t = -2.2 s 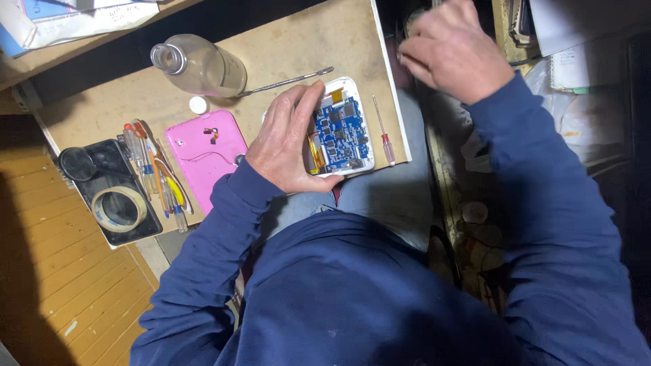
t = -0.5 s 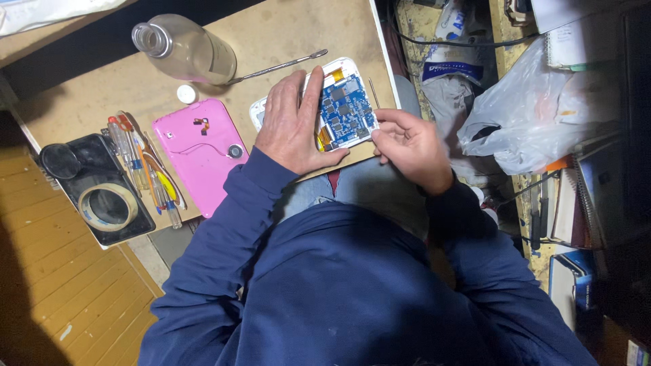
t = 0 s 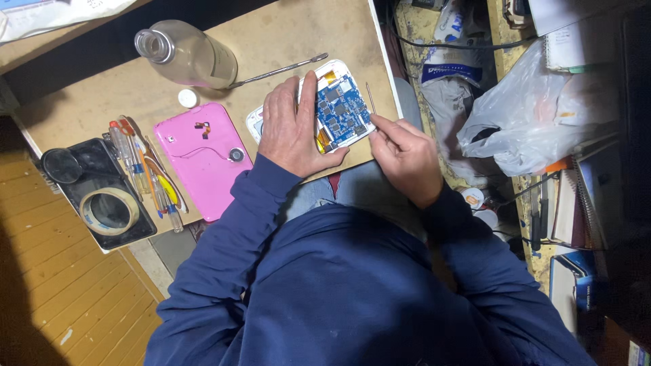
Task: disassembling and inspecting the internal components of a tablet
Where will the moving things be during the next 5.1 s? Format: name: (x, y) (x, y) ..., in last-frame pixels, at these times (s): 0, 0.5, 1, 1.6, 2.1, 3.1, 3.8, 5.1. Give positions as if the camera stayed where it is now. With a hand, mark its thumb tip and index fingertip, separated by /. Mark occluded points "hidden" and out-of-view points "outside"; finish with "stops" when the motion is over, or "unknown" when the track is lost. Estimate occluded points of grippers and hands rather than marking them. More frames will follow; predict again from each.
left hand: (346, 147)/(312, 72) (348, 148)/(314, 75) (347, 149)/(313, 77) (349, 153)/(317, 87) (350, 152)/(315, 86) stops

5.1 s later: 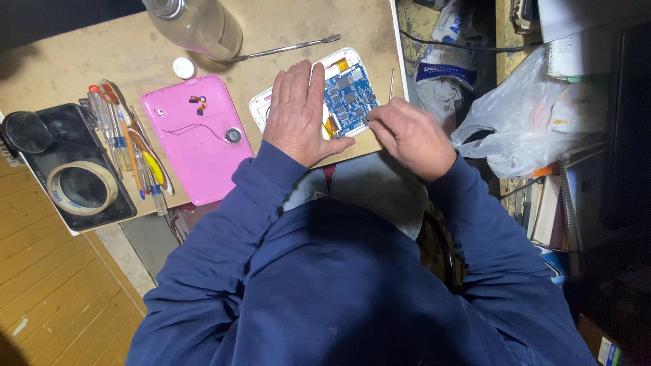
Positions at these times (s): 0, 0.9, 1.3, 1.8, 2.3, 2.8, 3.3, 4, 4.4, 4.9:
left hand: (354, 142)/(321, 67) (352, 143)/(321, 67) (353, 142)/(321, 68) (353, 124)/(323, 67) (352, 123)/(323, 68) (352, 124)/(322, 68) (351, 124)/(322, 68) (350, 123)/(321, 68) (351, 125)/(321, 69) (348, 133)/(320, 67)
right hand: (370, 124)/(371, 118) (373, 119)/(376, 115) (374, 119)/(376, 118) (371, 122)/(374, 118) (371, 115)/(376, 115) (370, 116)/(379, 121) (376, 120)/(373, 119) (371, 126)/(368, 116) (371, 128)/(368, 121) (382, 120)/(381, 106)

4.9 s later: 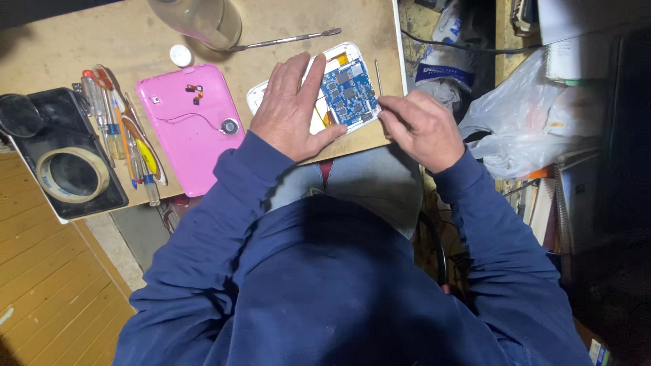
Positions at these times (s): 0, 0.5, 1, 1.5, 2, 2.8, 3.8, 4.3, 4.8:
left hand: (346, 127)/(321, 58) (335, 140)/(317, 61) stops
right hand: (381, 115)/(381, 100) (376, 111)/(377, 102) (380, 104)/(375, 104) (381, 105)/(376, 103) (381, 99)/(378, 109) (384, 104)/(378, 101) stops

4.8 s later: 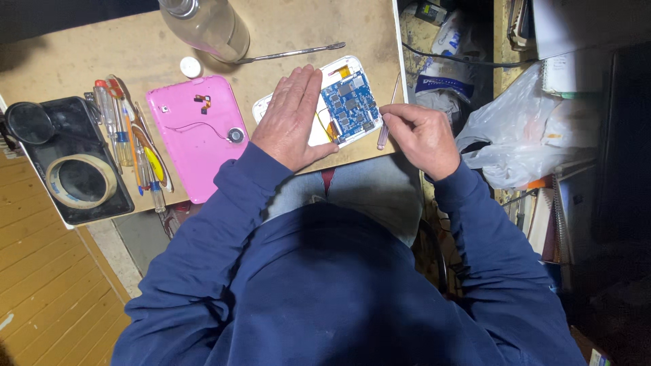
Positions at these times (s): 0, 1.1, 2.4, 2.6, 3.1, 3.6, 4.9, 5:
opened white tablet with blue circuit board: (318, 108) (315, 111) (337, 115) (339, 115) (337, 114) (339, 114) (336, 118) (335, 118)
left hand: (337, 150)/(320, 74) (321, 160)/(293, 76) (331, 161)/(309, 67) (333, 162)/(312, 63) (334, 163)/(313, 65) (334, 163)/(314, 66) (329, 167)/(306, 69) (329, 167)/(306, 69)
right hand: (388, 116)/(380, 113) (389, 114)/(382, 109) (405, 114)/(385, 112) (405, 127)/(386, 121) (405, 134)/(386, 123) (406, 131)/(386, 121) (394, 139)/(376, 129) (392, 139)/(377, 129)

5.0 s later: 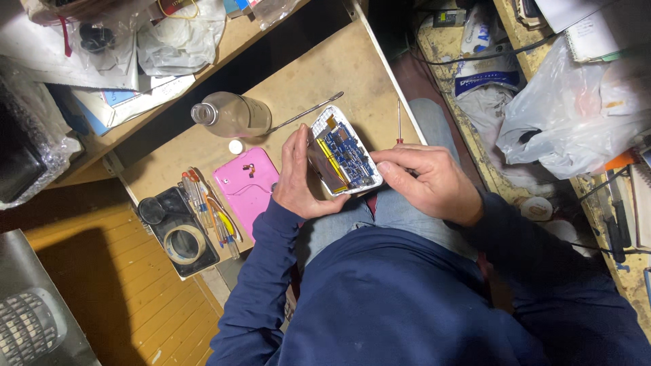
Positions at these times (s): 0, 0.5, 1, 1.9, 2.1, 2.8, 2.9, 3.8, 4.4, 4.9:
opened white tablet with blue circuit board: (334, 159) (333, 158) (328, 159) (328, 156) (328, 156) (332, 148) (333, 147) (346, 138) (347, 145) (345, 159)
left hand: (349, 198)/(303, 127) (349, 197)/(303, 127) (348, 198)/(301, 126) (348, 197)/(302, 123) (347, 195)/(300, 122) (349, 190)/(300, 118) (352, 188)/(302, 116) (359, 181)/(307, 112) (354, 194)/(316, 122) (344, 191)/(327, 136)
right hand: (381, 164)/(365, 160) (379, 163)/(365, 158) (370, 173)/(356, 164) (368, 174)/(353, 164) (367, 175)/(353, 162) (376, 161)/(361, 147) (380, 158)/(365, 144) (403, 126)/(387, 124) (405, 123)/(390, 125) (399, 114)/(391, 105)

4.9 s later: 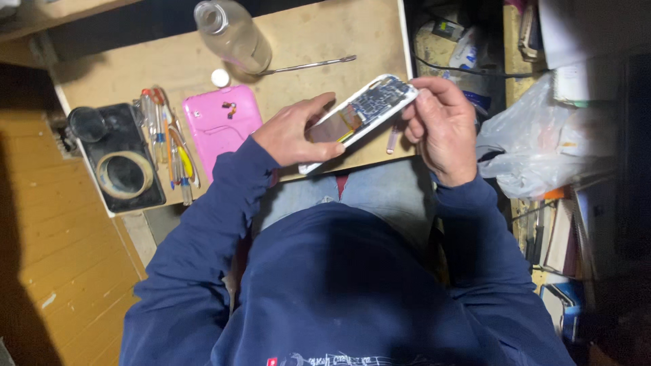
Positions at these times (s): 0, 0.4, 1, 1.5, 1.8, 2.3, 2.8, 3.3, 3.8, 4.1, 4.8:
opened white tablet with blue circuit board: (348, 124) (341, 117) (337, 114) stops
small screwdriver with red and clear handle: hidden hidden (403, 109) (394, 63) (388, 62) (387, 68) (385, 69) (369, 55) stops
left hand: (342, 156)/(332, 96) (341, 166)/(322, 88) (332, 159)/(321, 81) (330, 154)/(323, 85) (328, 155)/(322, 81) (332, 155)/(313, 94) (342, 103)/(344, 94) (339, 83)/(348, 80) (342, 82)/(359, 78) (339, 83)/(357, 80) (329, 86)/(357, 79)
right hand: (420, 92)/(414, 82) (413, 101)/(406, 87) (398, 115)/(407, 120) (392, 68)/(402, 74) (388, 68)/(396, 70) (387, 75)/(395, 70) (392, 80)/(396, 69) (369, 92)/(372, 84) (367, 87)/(375, 84) (366, 83)/(373, 82) (372, 85)/(376, 84)

